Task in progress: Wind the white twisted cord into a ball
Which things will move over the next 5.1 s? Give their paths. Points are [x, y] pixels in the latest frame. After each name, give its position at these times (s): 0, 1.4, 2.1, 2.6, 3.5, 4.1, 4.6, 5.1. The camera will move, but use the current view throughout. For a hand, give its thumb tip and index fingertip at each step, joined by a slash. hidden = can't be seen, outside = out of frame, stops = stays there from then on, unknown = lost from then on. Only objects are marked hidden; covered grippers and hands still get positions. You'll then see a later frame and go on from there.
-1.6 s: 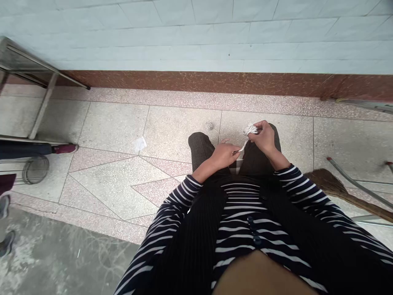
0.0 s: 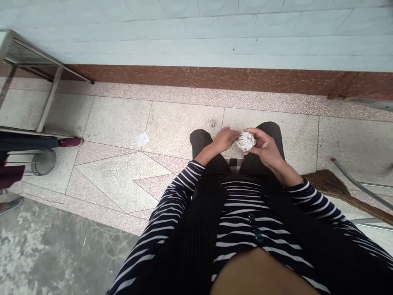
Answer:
ball of white twisted cord: [246, 141] [247, 137] [251, 133] [259, 129] [257, 134] [271, 116] [246, 132] [247, 136]
left hand: [239, 135]/[241, 140] [242, 135]/[241, 142] [236, 133]/[238, 136] [244, 136]/[246, 132] [248, 128]/[250, 129] [237, 135]/[238, 142] [238, 131]/[239, 136] [242, 129]/[243, 133]
right hand: [243, 150]/[245, 133] [247, 142]/[243, 134] [245, 142]/[251, 127] [252, 136]/[258, 123] [251, 143]/[258, 125] [264, 117]/[271, 111] [247, 138]/[243, 128] [244, 140]/[249, 131]

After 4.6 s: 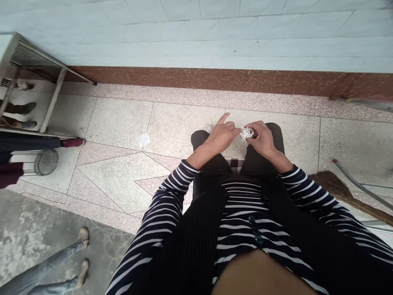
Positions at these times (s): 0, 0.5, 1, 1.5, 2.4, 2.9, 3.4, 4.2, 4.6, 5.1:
ball of white twisted cord: [247, 134] [248, 137] [253, 122] [244, 145] [247, 144] [249, 141] [263, 118] [275, 121] [246, 145] [265, 113]
left hand: [239, 132]/[240, 137] [243, 130]/[244, 134] [241, 143]/[238, 150] [240, 139]/[241, 143] [241, 128]/[242, 131] [242, 124]/[243, 128] [243, 144]/[239, 152] [243, 149]/[242, 153] [242, 135]/[243, 137] [245, 138]/[243, 144]
right hand: [248, 139]/[244, 129] [246, 141]/[250, 132] [250, 126]/[252, 119] [244, 151]/[242, 142] [245, 151]/[245, 139] [247, 148]/[248, 135] [255, 123]/[262, 115] [267, 125]/[274, 119] [247, 150]/[247, 142] [257, 118]/[265, 113]

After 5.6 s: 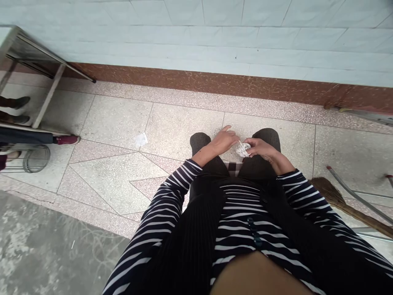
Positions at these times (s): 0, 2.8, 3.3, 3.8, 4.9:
ball of white twisted cord: [243, 149] [359, 113] [268, 116] [279, 112] [273, 129]
right hand: [244, 153]/[244, 147] [349, 123]/[355, 101] [275, 124]/[275, 108] [276, 112]/[281, 107] [278, 136]/[266, 107]

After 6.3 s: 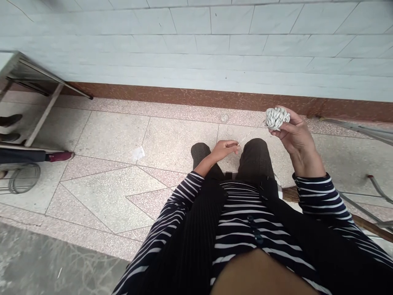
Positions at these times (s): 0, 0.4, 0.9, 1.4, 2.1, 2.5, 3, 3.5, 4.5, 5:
ball of white twisted cord: [277, 118] [279, 112] [239, 148] [256, 133] [252, 146] [272, 137] [247, 148] [248, 161] [269, 143] [331, 149]
left hand: [241, 147]/[237, 153] [234, 152]/[231, 160] [233, 131]/[229, 140] [243, 154]/[239, 161] [239, 137]/[240, 141] [240, 146]/[241, 151] [237, 154]/[240, 158] [242, 152]/[245, 152] [227, 153]/[228, 159] [219, 136]/[223, 136]
right hand: [273, 124]/[277, 108] [272, 116]/[279, 102] [239, 153]/[238, 143] [250, 135]/[259, 128] [253, 153]/[252, 136] [270, 143]/[272, 127] [248, 152]/[247, 143] [250, 165]/[246, 154] [272, 150]/[274, 135] [334, 150]/[331, 132]

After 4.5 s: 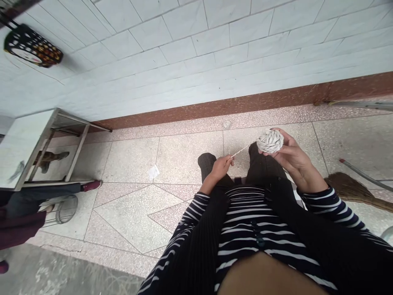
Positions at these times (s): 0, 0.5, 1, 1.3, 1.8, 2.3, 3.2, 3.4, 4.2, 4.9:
ball of white twisted cord: [270, 142] [333, 137] [257, 146] [267, 143] [278, 139] [258, 156] [259, 146] [261, 145] [257, 153] [252, 162]
left hand: [232, 158]/[234, 164] [221, 144]/[225, 142] [249, 148]/[254, 139] [245, 145]/[248, 154] [231, 149]/[235, 150] [251, 148]/[254, 144] [239, 153]/[244, 158] [237, 152]/[244, 153] [237, 146]/[239, 148] [234, 144]/[236, 154]
right hand: [270, 149]/[270, 134] [328, 140]/[323, 122] [256, 153]/[259, 139] [267, 148]/[264, 136] [276, 146]/[270, 128] [258, 163]/[248, 144] [261, 149]/[257, 139] [259, 148]/[254, 140] [258, 157]/[250, 147] [255, 164]/[249, 154]

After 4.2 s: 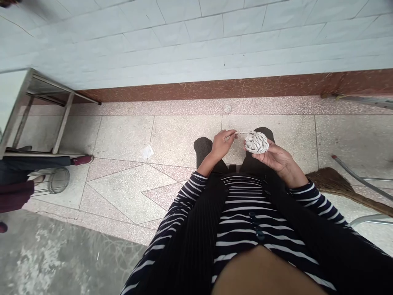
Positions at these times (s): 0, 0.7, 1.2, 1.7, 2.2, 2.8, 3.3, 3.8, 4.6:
ball of white twisted cord: [257, 143] [250, 151] [250, 150] [250, 152] [258, 138] [246, 148] [264, 140] [262, 127] [261, 148]
left hand: [236, 133]/[238, 135] [234, 131]/[234, 141] [243, 145]/[245, 140] [237, 137]/[240, 139] [247, 143]/[249, 149] [237, 142]/[240, 143] [241, 145]/[248, 147] [242, 152]/[243, 154] [242, 144]/[244, 144]
right hand: [258, 147]/[250, 136] [253, 154]/[247, 143] [252, 152]/[248, 143] [253, 157]/[247, 145] [258, 144]/[258, 134] [246, 148]/[247, 141] [263, 145]/[259, 135] [255, 132]/[265, 124] [260, 157]/[254, 143]

